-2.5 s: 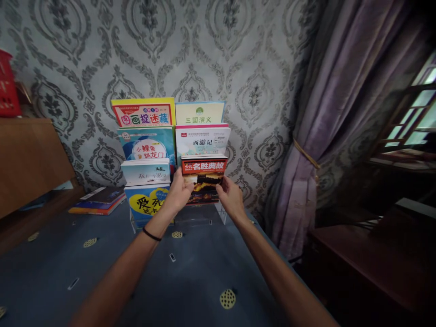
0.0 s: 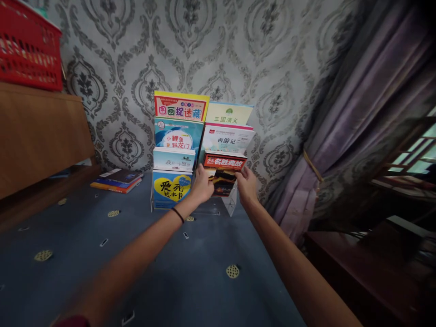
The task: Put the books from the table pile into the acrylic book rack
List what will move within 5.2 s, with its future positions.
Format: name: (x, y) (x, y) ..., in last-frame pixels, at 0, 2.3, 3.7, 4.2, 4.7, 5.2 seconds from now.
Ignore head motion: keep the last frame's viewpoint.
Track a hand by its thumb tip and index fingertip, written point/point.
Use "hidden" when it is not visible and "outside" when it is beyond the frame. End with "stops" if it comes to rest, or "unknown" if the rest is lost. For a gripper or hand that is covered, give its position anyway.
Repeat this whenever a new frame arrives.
red book with Great Wall cover: (222, 175) (223, 176) (237, 176) stops
blue illustrated novel with dark back cover: (121, 175) (121, 175) hidden (126, 177) (124, 176) (108, 174)
left hand: (210, 186)/(201, 165) (211, 191)/(198, 174) unknown
right hand: (234, 173)/(235, 162) (232, 187)/(230, 180) (176, 248)/(165, 245) (177, 248)/(166, 247) (175, 247)/(164, 247) (173, 247)/(163, 245)

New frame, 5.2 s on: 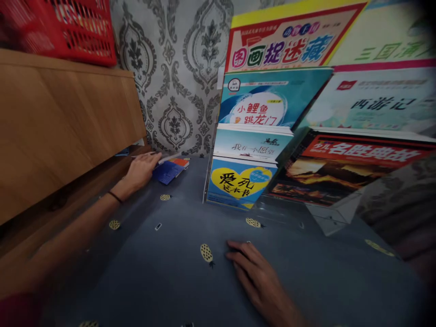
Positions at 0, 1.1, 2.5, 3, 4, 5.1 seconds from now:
blue illustrated novel with dark back cover: (159, 157) (163, 226) (141, 256) (144, 250) (162, 256) (179, 256)
left hand: (151, 165)/(161, 156) (146, 213)/(147, 205) (138, 300)/(152, 289) (134, 275)/(147, 260) (138, 272)/(147, 259) (168, 225)/(177, 217)
right hand: (237, 263)/(222, 255) (197, 244)/(189, 234) (126, 295)/(122, 268) (132, 275)/(129, 249) (145, 244)/(150, 221) (180, 251)/(184, 226)

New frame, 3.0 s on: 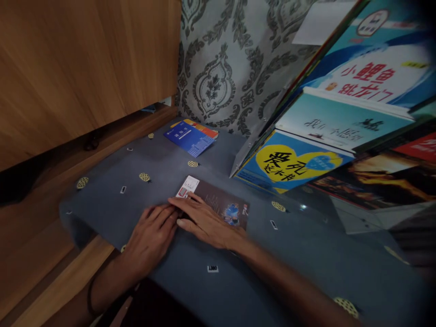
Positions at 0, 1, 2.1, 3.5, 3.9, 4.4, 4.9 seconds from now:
blue illustrated novel with dark back cover: (213, 205) (211, 213) (208, 211) (216, 213) stops
left hand: (174, 223)/(182, 213) (177, 221)/(181, 213) (199, 189)/(207, 184) (230, 210)/(248, 217) (228, 223)/(247, 229) (220, 245)/(246, 255) (219, 244)/(229, 226)
right hand: (173, 222)/(165, 201) (177, 200)/(180, 181) (211, 213)/(214, 194) (266, 211)/(249, 197) (266, 215)/(246, 200) (257, 217)/(240, 205) (245, 225)/(234, 208)

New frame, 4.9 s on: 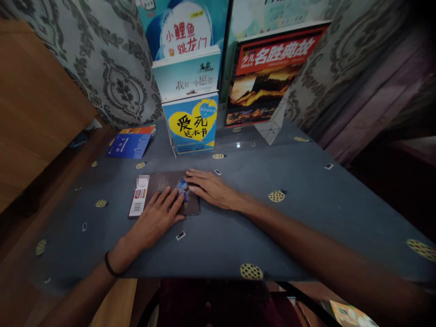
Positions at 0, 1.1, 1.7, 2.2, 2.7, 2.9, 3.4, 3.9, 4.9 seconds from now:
blue illustrated novel with dark back cover: (165, 194) (175, 195) (181, 214) (183, 214) (184, 215) (184, 215) (184, 216) (181, 212) (182, 213)
left hand: (182, 214)/(184, 197) (141, 181)/(146, 190) (146, 202)/(150, 197) (157, 211)/(159, 195) (158, 211)/(160, 199) (158, 212)/(159, 199) (184, 191)/(189, 181) (197, 207)/(200, 194) (192, 223)/(204, 213)
right hand: (189, 188)/(182, 181) (189, 180)/(183, 179) (189, 187)/(199, 193) (139, 213)/(140, 194) (161, 200)/(161, 184) (173, 192)/(169, 179) (186, 169)/(177, 163) (185, 172)/(177, 167) (186, 190)/(178, 180)

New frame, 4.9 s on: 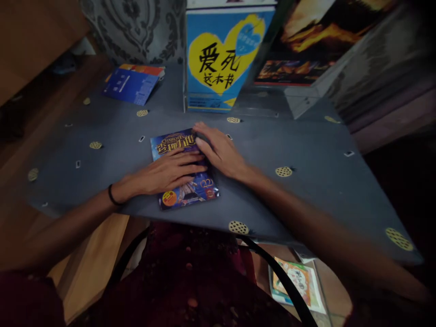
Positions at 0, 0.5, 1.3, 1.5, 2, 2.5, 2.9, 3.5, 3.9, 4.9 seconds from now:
blue illustrated novel with dark back cover: (184, 168) (183, 166) (181, 175) (184, 173) (185, 172) (206, 134) (224, 125) (198, 141) (199, 135) (236, 115)
left hand: (193, 179)/(207, 172) (189, 177)/(204, 169) (169, 158)/(161, 138) (165, 152)/(155, 130) (164, 144)/(167, 144) (181, 90)/(182, 92) (209, 124)/(201, 132) (200, 149)/(196, 146) (194, 144)/(188, 153) (214, 126)/(199, 136)
right hand: (195, 143)/(186, 133) (158, 264)/(148, 219) (196, 180)/(193, 156) (192, 176)/(189, 154) (194, 173)/(190, 149) (243, 122)/(227, 130) (263, 131)/(258, 141) (243, 144)/(238, 146) (246, 141)/(244, 147) (276, 123)/(265, 134)

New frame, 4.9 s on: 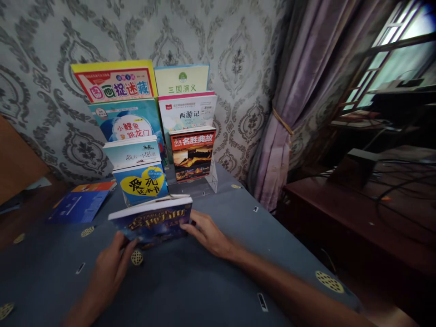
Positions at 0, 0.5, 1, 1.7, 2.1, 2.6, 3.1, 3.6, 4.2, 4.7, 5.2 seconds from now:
blue illustrated novel with dark back cover: (155, 224) (197, 159) (199, 164) (195, 175) (195, 175) (195, 174) (195, 174) (194, 173) (195, 174) stops
left hand: (137, 242)/(131, 251) (176, 174)/(175, 176) (180, 174)/(180, 177) (180, 182)/(176, 181) (179, 183)/(175, 180) (179, 183)/(176, 179) (179, 184)/(176, 179) (178, 183)/(176, 180) (177, 185)/(176, 179) (181, 190)/(179, 187) (183, 198)/(182, 194)
right hand: (180, 224)/(183, 229) (211, 167)/(207, 163) (211, 168)/(207, 166) (209, 177)/(206, 171) (209, 178)/(208, 170) (210, 180)/(208, 173) (211, 180)/(208, 172) (211, 182)/(210, 176) stops

